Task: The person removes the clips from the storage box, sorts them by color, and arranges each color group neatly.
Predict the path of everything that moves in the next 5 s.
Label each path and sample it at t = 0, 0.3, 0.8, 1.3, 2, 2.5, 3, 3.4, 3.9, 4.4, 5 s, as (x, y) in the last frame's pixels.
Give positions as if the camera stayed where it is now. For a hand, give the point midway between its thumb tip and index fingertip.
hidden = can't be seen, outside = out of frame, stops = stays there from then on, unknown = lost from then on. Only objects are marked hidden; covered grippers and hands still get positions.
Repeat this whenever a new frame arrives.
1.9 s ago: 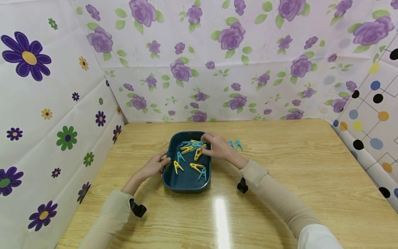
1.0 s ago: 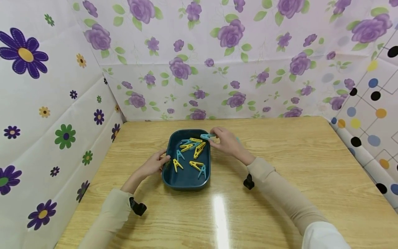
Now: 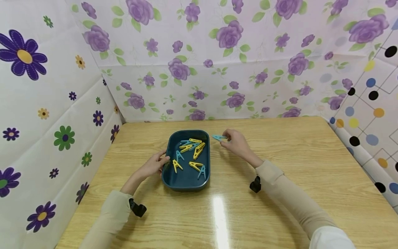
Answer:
light blue clothespin: (219, 138) (223, 137) (231, 138) (239, 138) (244, 141) stops
right hand: (219, 139) (222, 138) (230, 140) (237, 141) (242, 146) (242, 146) (244, 146) (245, 143) (239, 138) (230, 136) (220, 136)

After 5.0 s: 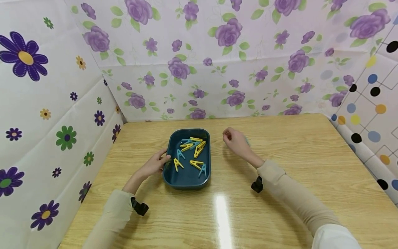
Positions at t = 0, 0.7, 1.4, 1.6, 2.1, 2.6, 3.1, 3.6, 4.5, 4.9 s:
light blue clothespin: (203, 170) (203, 170) (203, 170) (203, 170) (203, 170) (203, 170) (203, 170) (200, 174) (195, 175) (193, 175)
right hand: (220, 135) (211, 138) (203, 144) (201, 147) (196, 157) (195, 164) (197, 170) (197, 170) (191, 170) (189, 169)

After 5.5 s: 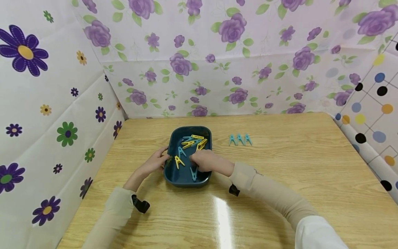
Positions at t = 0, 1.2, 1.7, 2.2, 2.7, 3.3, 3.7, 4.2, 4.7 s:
light blue clothespin: (194, 174) (192, 171) (190, 167) (191, 162) (193, 157) (194, 155) (194, 151) (197, 147) (200, 145)
right hand: (193, 165) (191, 167) (190, 164) (192, 159) (194, 155) (195, 152) (196, 149) (199, 145) (202, 143)

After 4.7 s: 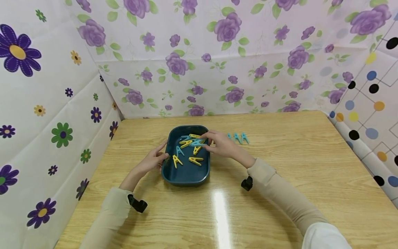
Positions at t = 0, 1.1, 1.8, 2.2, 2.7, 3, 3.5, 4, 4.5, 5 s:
light blue clothespin: (197, 144) (202, 140) (209, 136) (213, 136) (220, 136) (224, 137) (230, 136) (235, 134) (239, 132) (243, 132)
right hand: (199, 143) (204, 140) (210, 136) (214, 136) (220, 136) (223, 137) (229, 136) (234, 136) (237, 137) (240, 138)

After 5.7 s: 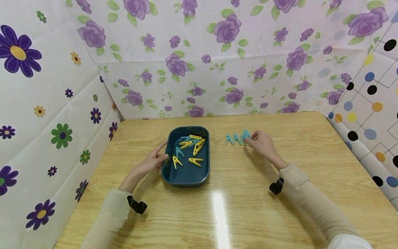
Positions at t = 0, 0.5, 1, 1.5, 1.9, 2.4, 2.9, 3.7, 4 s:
right hand: (245, 140) (246, 139) (249, 140) (249, 143) (250, 144) (250, 144) (249, 145) (253, 144) (253, 144)

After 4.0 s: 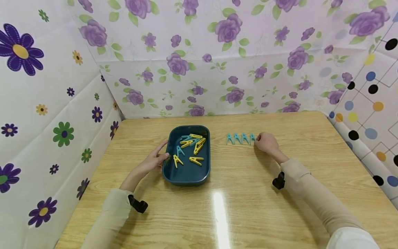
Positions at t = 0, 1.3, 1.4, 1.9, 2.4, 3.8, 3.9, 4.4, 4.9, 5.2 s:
right hand: (254, 143) (251, 138) (251, 137) (249, 133) (246, 133) (232, 135) (231, 135) (224, 138) (220, 140) (218, 141)

